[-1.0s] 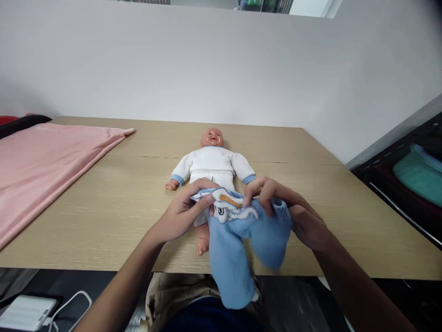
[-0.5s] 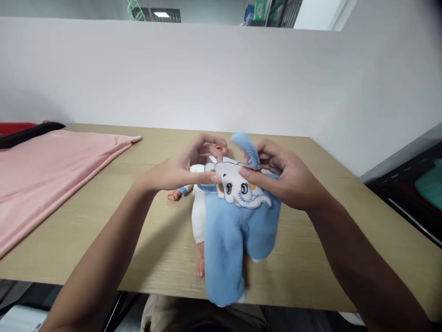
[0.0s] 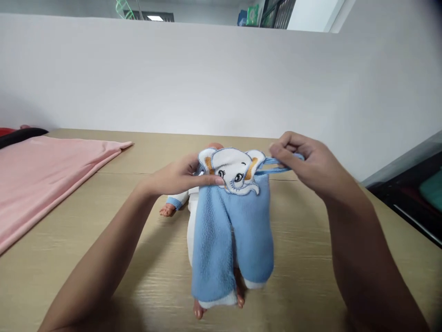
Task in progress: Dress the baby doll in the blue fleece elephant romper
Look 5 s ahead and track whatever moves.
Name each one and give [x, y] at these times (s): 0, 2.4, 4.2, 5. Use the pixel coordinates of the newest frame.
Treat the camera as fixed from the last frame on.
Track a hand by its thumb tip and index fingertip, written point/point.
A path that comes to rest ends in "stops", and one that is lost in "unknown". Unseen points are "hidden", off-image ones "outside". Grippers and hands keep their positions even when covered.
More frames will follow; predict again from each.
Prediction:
blue fleece elephant romper: [231, 217] [227, 201] [221, 322] [221, 307]
left hand: [223, 183]/[231, 164] [188, 194]/[195, 203] [198, 303]/[200, 278] [194, 283]/[193, 254]
right hand: [266, 147]/[278, 160] [255, 236]/[216, 210] [226, 306]/[212, 266] [226, 290]/[206, 246]

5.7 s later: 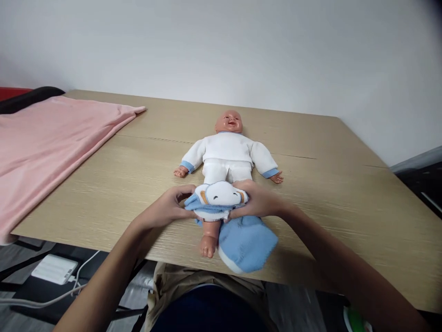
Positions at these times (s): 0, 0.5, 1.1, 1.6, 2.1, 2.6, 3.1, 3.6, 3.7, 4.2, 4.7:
blue fleece elephant romper: [229, 219] [231, 220] [242, 217] [243, 217] [246, 225] [246, 217] [244, 211] [252, 207] [255, 208] [252, 227] [253, 229]
left hand: [205, 216]/[205, 203] [207, 203]/[203, 191] [246, 196]/[248, 192] [240, 202]/[247, 197] [230, 232]/[243, 218] [228, 223]/[239, 215] [239, 208]/[244, 206] [248, 208]/[257, 203] [249, 209]/[261, 205] [244, 227]/[249, 210] [245, 229]/[255, 218]
right hand: [223, 220]/[226, 209] [255, 201]/[253, 205] [268, 192]/[256, 197] [263, 222]/[259, 221] [258, 244]/[258, 233] unknown

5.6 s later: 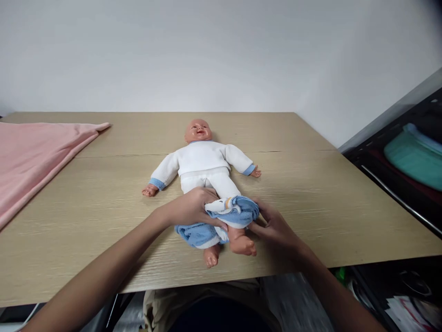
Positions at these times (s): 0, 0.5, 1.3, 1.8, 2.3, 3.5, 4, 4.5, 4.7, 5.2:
blue fleece elephant romper: [224, 218] [223, 216] [209, 194] [207, 188] [208, 183] [209, 189] [206, 186] stops
left hand: [229, 231]/[220, 222] [213, 219]/[206, 206] [185, 170]/[179, 179] [184, 165]/[183, 170] [179, 165]/[185, 165] [184, 151]/[182, 162] [168, 149]/[170, 159] [173, 151]/[175, 156] [170, 151]/[174, 155] [170, 162]/[171, 163]
right hand: [244, 221]/[242, 214] [243, 192]/[238, 195] [222, 163]/[224, 167] [225, 166]/[223, 169] [233, 164]/[227, 161] [230, 161]/[230, 162] [223, 146]/[222, 146] [178, 160]/[169, 161] [174, 160]/[170, 161] [177, 150]/[170, 145]

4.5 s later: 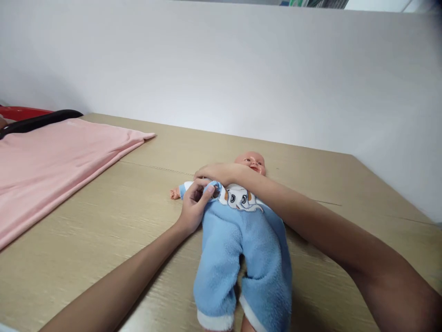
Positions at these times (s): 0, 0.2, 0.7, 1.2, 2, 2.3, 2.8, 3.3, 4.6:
left hand: [214, 186]/[212, 187] [210, 184]/[211, 186] [207, 197]/[206, 195] [204, 177]/[201, 184] [208, 178]/[204, 183] [211, 179]/[208, 182] [213, 182]/[208, 180] [222, 176]/[223, 184] [218, 189]/[220, 188]
right hand: [210, 188]/[201, 187] [206, 186]/[201, 186] [214, 179]/[208, 173] [215, 188]/[213, 192] [215, 183]/[214, 181] [219, 181]/[217, 179] [222, 180]/[221, 178] [223, 178]/[225, 176] [231, 182]/[236, 182]

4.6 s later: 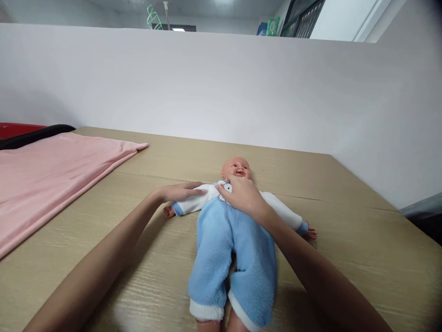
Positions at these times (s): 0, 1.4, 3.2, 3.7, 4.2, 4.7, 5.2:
left hand: [207, 192]/[210, 191] [270, 217]/[265, 211] [261, 200]/[256, 198] [251, 188]/[251, 185] [244, 184]/[246, 182] [239, 187]/[245, 185] [240, 186]/[244, 183]
right hand: [219, 185]/[225, 185] [299, 234]/[293, 216] [273, 203]/[271, 207] [261, 184]/[257, 187] [252, 192]/[252, 180] [274, 216]/[266, 201] [276, 210]/[275, 207]

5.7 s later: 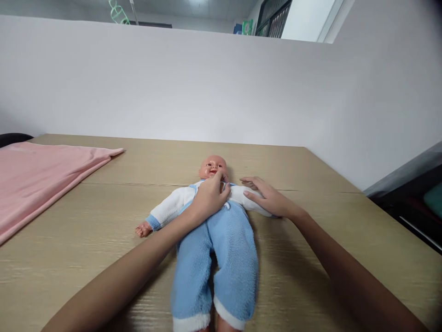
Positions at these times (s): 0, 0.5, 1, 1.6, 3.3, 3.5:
blue fleece elephant romper: [215, 240] [216, 240] [216, 238] [217, 238] [232, 241] [232, 241]
left hand: [227, 185]/[227, 182] [231, 187]/[230, 184] [185, 188]/[189, 188] [193, 190]/[191, 190] [187, 191]/[196, 196] [187, 192]/[195, 195]
right hand: [243, 195]/[239, 183] [229, 181]/[229, 188] [230, 184]/[226, 186] [231, 187]/[226, 187] [221, 184]/[221, 187] [228, 188]/[223, 186]

